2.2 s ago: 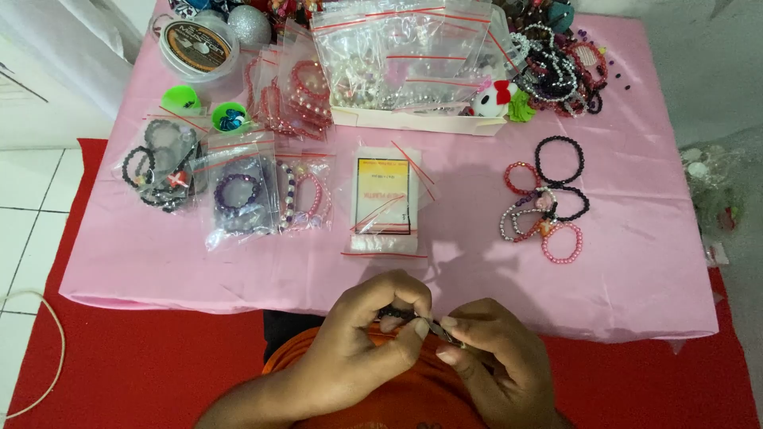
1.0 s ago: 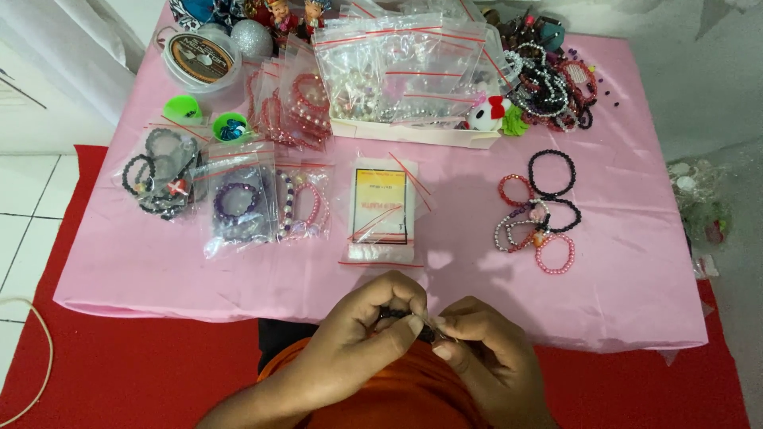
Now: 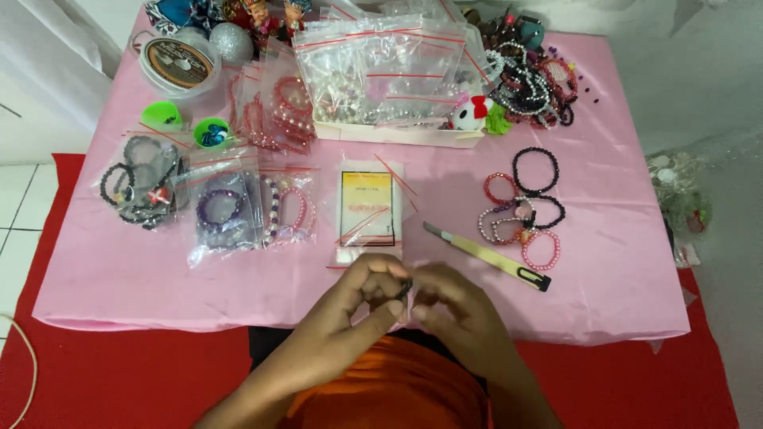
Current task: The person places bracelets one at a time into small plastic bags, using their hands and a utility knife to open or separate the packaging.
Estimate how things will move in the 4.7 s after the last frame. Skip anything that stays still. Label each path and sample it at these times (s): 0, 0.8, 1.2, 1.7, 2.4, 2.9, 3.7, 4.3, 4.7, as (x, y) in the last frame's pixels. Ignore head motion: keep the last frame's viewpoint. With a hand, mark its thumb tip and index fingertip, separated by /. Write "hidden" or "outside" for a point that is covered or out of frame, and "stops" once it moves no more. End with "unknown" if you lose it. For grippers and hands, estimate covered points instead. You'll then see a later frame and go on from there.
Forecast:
black bead bracelet: (402, 290) (442, 257) (428, 260) (458, 235) (422, 238) (428, 244) (422, 248) (405, 253) (406, 253)
small clear zip bag: (359, 210) (359, 210) (350, 217) (371, 233) (403, 263) (402, 268) (404, 269) (393, 274) (391, 279)
left hand: (397, 305)/(408, 276) (368, 260)/(370, 204) (303, 245)/(343, 210) (361, 250)/(348, 241) (384, 261)/(379, 258) (388, 242)/(402, 235) (383, 237)/(411, 218) (368, 232)/(401, 214) (364, 229)/(396, 207)
right hand: (417, 306)/(401, 273) (458, 262)/(450, 263) (442, 261)/(436, 265) (490, 239)/(478, 225) (458, 225)/(437, 204) (438, 229)/(435, 228) (434, 231)/(427, 227) (430, 261)/(407, 237) (425, 252)/(414, 222)

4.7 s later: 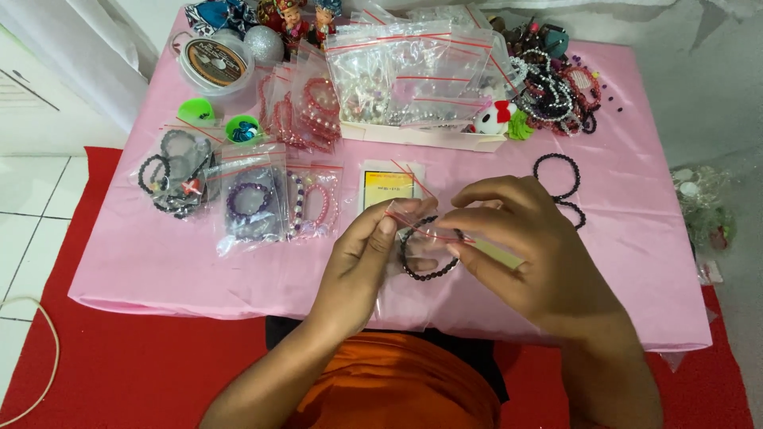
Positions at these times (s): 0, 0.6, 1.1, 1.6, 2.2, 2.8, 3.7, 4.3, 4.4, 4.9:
black bead bracelet: (430, 248) (436, 260) (450, 281) (441, 276) hidden hidden (412, 302) (183, 273) (128, 219) (179, 173)
small clear zip bag: (420, 268) (429, 261) (450, 268) (438, 270) (431, 276) (427, 284) (421, 299) (183, 275) (128, 213) (181, 169)
left hand: (392, 223)/(422, 204) (403, 231)/(428, 211) (410, 258)/(417, 240) (417, 266)/(421, 260) (428, 279)/(423, 274) (419, 283)/(418, 279) (396, 300)/(396, 274) (104, 235)/(154, 239) (68, 162)/(86, 186) (161, 134)/(145, 120)
right hand: (450, 247)/(440, 218) (448, 249)/(429, 235) (477, 279)/(455, 276) (471, 262)/(454, 255) (438, 278)/(437, 273) (436, 284)/(437, 286) (480, 302)/(471, 301) (487, 307)/(483, 306) (488, 299)/(485, 302) (438, 292)/(437, 297)

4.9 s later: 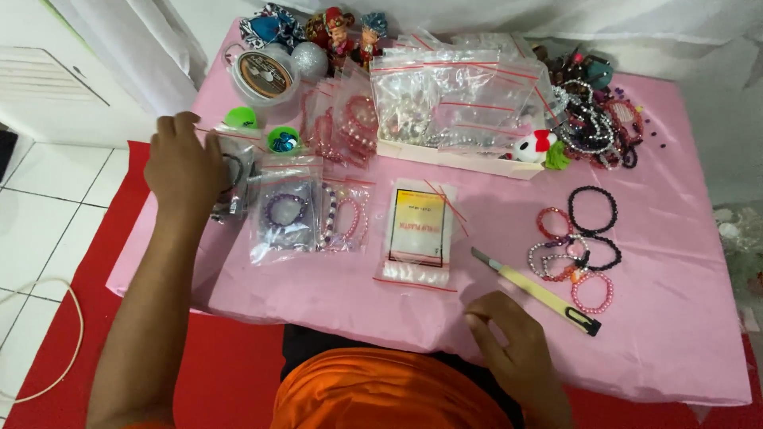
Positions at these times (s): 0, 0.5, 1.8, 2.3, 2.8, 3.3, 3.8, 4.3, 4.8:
small clear zip bag: (420, 222) (420, 222) (486, 285) (460, 305) (452, 314) (375, 264) (418, 239) (421, 224) (418, 222)
multicolour bead bracelet: (559, 255) (559, 255) (559, 255) (559, 255) (559, 255) (559, 255) (604, 250) (523, 277) (494, 269)
left hand: (210, 136)/(197, 122) (311, 226)/(314, 218) (443, 305)/(450, 296) (449, 295)/(421, 309) (443, 329)/(413, 327) (369, 275)/(365, 242) (407, 276)/(424, 235) (457, 278)/(450, 228) (467, 304)/(477, 297)
right hand: (471, 317)/(467, 321) (441, 284)/(441, 257) (551, 266)/(544, 264) (450, 322)/(461, 300) (486, 307)/(482, 311) (572, 286)/(560, 259) (639, 244)/(639, 237) (576, 259)/(552, 245) (532, 234)/(521, 230)

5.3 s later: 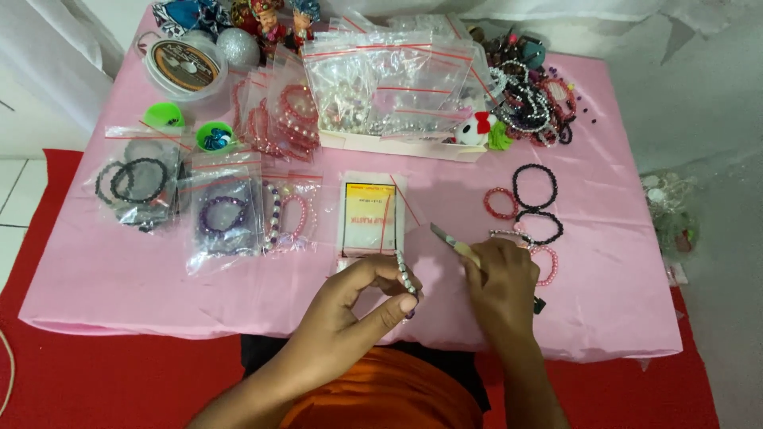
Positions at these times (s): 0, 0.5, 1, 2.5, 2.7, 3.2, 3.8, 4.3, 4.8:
yellow utility knife: (486, 267) (494, 324) (485, 322) (450, 349) (445, 353) (447, 353) (472, 353) (477, 345) (471, 350)
multicolour bead bracelet: (407, 284) (414, 287) (412, 295) (399, 300) (400, 302) (403, 304) (405, 307) (409, 311) (408, 318)
left hand: (410, 300)/(413, 287) (421, 307)/(417, 303) (421, 318)/(417, 313) (408, 320)/(399, 313) (411, 319)/(401, 312) (412, 325)/(404, 317) (410, 331)/(403, 324) (418, 335)/(404, 325) (415, 341)/(406, 330)
right hand: (467, 260)/(473, 253) (450, 327)/(444, 305) (433, 317)/(432, 312) (440, 355)/(436, 333) (440, 358)/(440, 335) (439, 353)/(440, 331) (460, 346)/(445, 357) (432, 334)/(422, 343) (429, 340)/(426, 353)

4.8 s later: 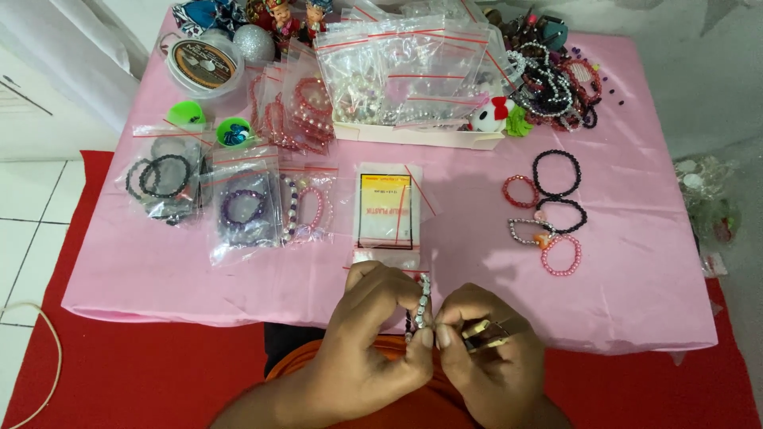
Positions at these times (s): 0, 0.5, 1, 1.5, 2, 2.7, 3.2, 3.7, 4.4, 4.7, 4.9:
yellow utility knife: (484, 336) (468, 343) (464, 350) (462, 346) (460, 345) (508, 266) (501, 254) stops
small clear zip bag: (373, 210) (373, 210) (373, 210) (373, 210) (373, 210) (373, 210) (373, 210) (373, 210) (374, 211) (375, 245) (376, 249)
multicolour bead bracelet: (418, 304) (413, 301) (424, 305) (424, 304) (427, 301) (427, 289) (451, 337) (433, 312) (479, 260) (472, 240) (475, 232)
left hand: (426, 327)/(417, 316) (418, 323)/(410, 314) (432, 327)/(419, 323) (433, 328)/(422, 321) (427, 324)/(426, 317) (438, 313)/(430, 302) (458, 331)/(450, 327) (410, 313)/(427, 303) (403, 269)/(402, 212) (386, 289)/(390, 243) (367, 264)/(388, 251)
right hand: (440, 326)/(438, 339) (463, 354)/(473, 342) (452, 361)/(460, 341) (454, 359)/(457, 333) (452, 358)/(449, 335) (485, 251)/(480, 239) (460, 299)/(435, 281) (448, 304)/(444, 305) (493, 258)/(483, 257) (499, 238)/(483, 224) (493, 228)/(477, 213)

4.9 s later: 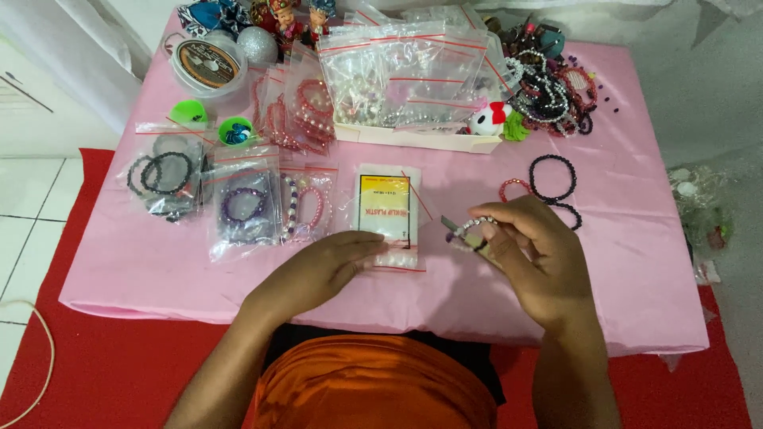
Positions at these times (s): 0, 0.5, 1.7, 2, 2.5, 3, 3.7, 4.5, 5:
small clear zip bag: (376, 248) (388, 258) (402, 272) (398, 274) (389, 257) (401, 250) (401, 257) (401, 276) (403, 286)
multicolour bead bracelet: (472, 232) (432, 238) (418, 256) (404, 260) (394, 251) (406, 253) (404, 261) (401, 271) (402, 279)
left hand: (366, 263)/(387, 251) (398, 259)/(391, 252) (413, 263)/(420, 244) (406, 251)/(416, 240) (373, 216)/(402, 194) (385, 236)/(381, 225) (396, 263)/(391, 258) (373, 261)/(373, 258) (368, 261)/(370, 258)
right hand: (490, 229)/(475, 214) (467, 231)/(440, 212) (441, 231)/(422, 232) (417, 236)/(408, 216) (427, 219)/(414, 211) (428, 229)/(420, 219) (408, 261)/(411, 253) (432, 272)/(428, 268) (447, 284)/(454, 293)

